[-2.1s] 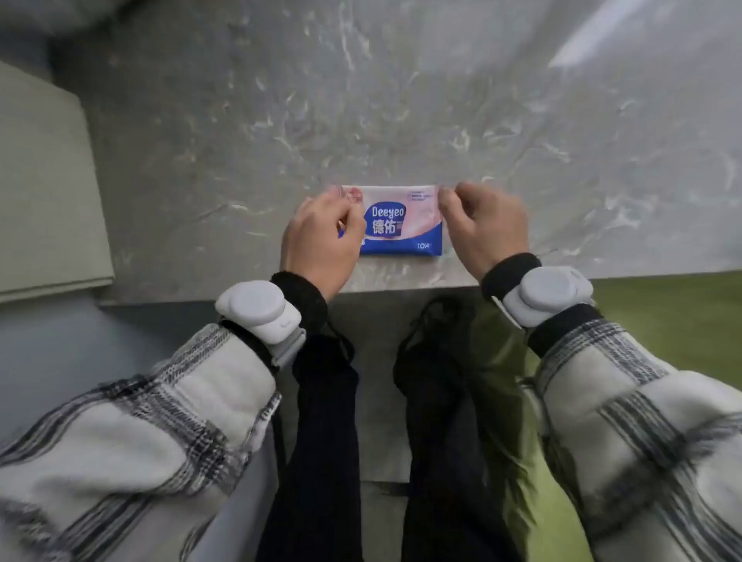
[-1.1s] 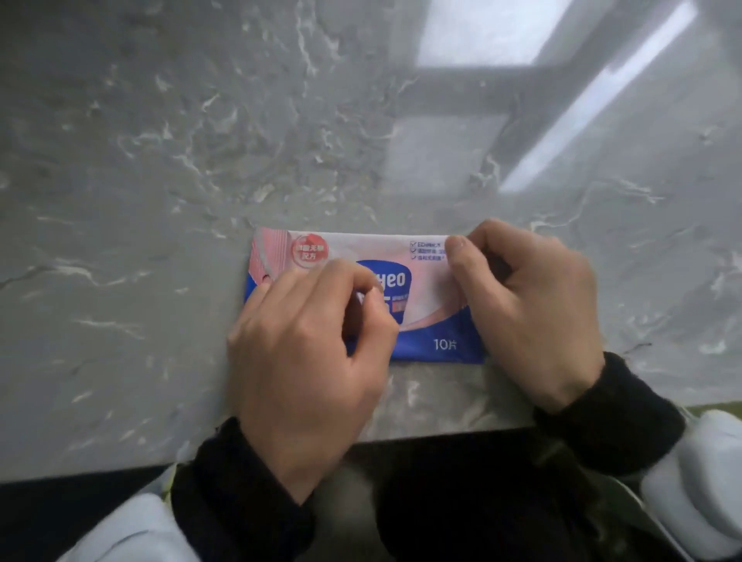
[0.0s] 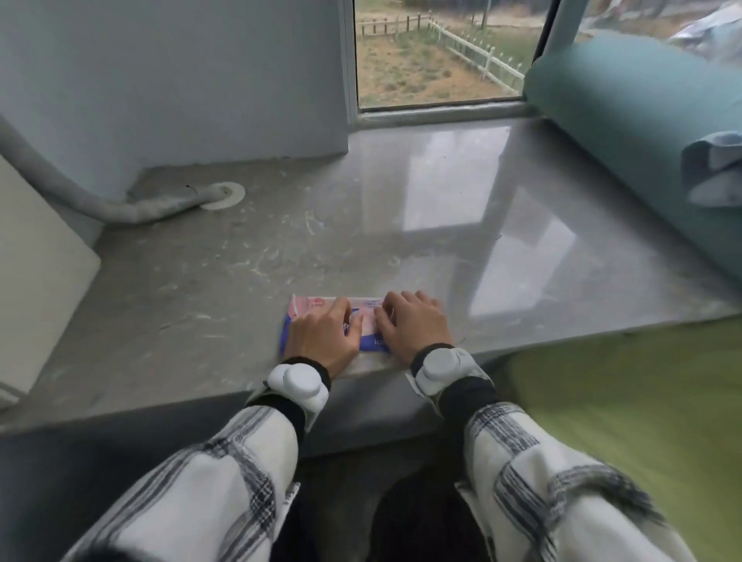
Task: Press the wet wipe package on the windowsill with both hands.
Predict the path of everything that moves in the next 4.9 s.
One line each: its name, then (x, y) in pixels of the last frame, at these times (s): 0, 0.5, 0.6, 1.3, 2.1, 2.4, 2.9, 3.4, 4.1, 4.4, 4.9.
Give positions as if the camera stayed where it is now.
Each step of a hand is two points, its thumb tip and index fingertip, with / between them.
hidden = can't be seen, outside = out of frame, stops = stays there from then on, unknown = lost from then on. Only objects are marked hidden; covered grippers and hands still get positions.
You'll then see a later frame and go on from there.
left hand: (359, 313)/(345, 323) (355, 310)/(343, 321) (356, 317)/(341, 327) (354, 322)/(339, 330) (340, 318)/(335, 322) (338, 320)/(332, 325) (329, 314)/(324, 322) (318, 315)/(313, 320) stops
right hand: (379, 308)/(387, 313) (373, 308)/(384, 315) (372, 310)/(383, 315) (375, 310)/(386, 317) (378, 306)/(379, 301) (376, 307)/(372, 294) (375, 296)/(372, 287) (383, 294)/(378, 288) (395, 289)/(390, 287) (384, 296)/(382, 284) (367, 299)/(371, 292)

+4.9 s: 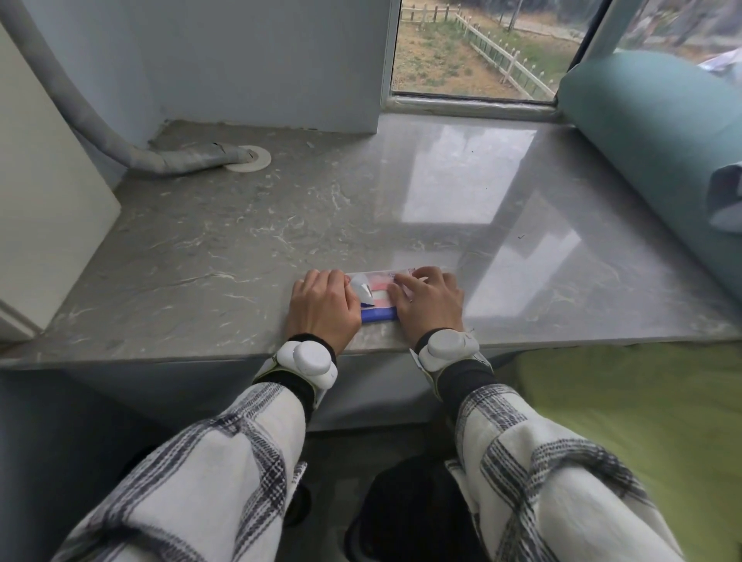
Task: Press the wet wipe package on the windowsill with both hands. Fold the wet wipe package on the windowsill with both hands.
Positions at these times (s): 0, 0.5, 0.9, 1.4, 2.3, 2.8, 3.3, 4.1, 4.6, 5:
pink and blue wet wipe package: (366, 295) (368, 293) (366, 293) (367, 293) (370, 299) (373, 296) (374, 296) (380, 297) stops
left hand: (345, 287)/(340, 294) (341, 285)/(337, 292) (336, 287)/(334, 290) (333, 280)/(330, 285) (352, 284)/(349, 289) (354, 284)/(349, 291) (358, 296)/(351, 293) (362, 311)/(361, 303) (369, 313)/(367, 314) (371, 301)/(367, 301)
right hand: (393, 284)/(395, 278) (398, 281)/(401, 280) (401, 281)/(402, 279) (400, 280)/(400, 276) (366, 307)/(381, 282) (365, 294)/(370, 287) (383, 279)/(386, 278) (401, 287)/(406, 292) stops

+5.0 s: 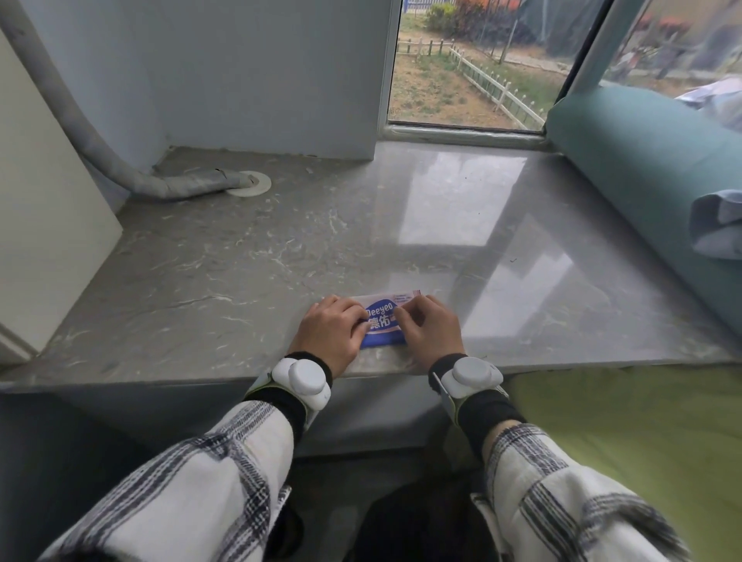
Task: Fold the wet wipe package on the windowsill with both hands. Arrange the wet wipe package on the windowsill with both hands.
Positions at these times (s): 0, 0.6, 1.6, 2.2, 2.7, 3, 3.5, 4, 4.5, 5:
left hand: (365, 325)/(362, 324) (375, 316)/(370, 306) (382, 311)/(378, 304) (384, 313)/(383, 303) (388, 322)/(383, 328) (392, 331)/(387, 336) (393, 328)/(390, 331) (395, 326)/(391, 306) (398, 335)/(398, 324) (392, 322)/(388, 324)
right hand: (396, 309)/(401, 318) (397, 311)/(401, 319) (401, 309)/(403, 318) (399, 309)/(403, 318) (399, 310)/(403, 320) (399, 312)/(403, 320) (401, 308)/(400, 300) (413, 310)/(409, 302) (416, 310)/(413, 304) (408, 309)/(403, 308)

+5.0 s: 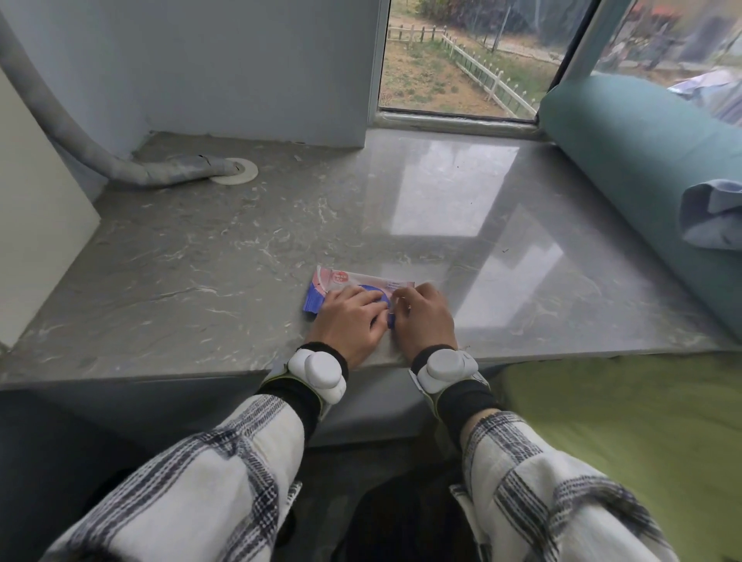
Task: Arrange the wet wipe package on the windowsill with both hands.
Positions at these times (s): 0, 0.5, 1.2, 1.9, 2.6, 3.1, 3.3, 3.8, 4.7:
left hand: (384, 314)/(380, 315) (385, 321)/(385, 313) (383, 316)/(383, 302) (358, 304)/(346, 288) (389, 320)/(389, 305) (387, 320)/(385, 314) (388, 320)/(387, 305) (388, 319)/(383, 317) (350, 294)/(344, 313)

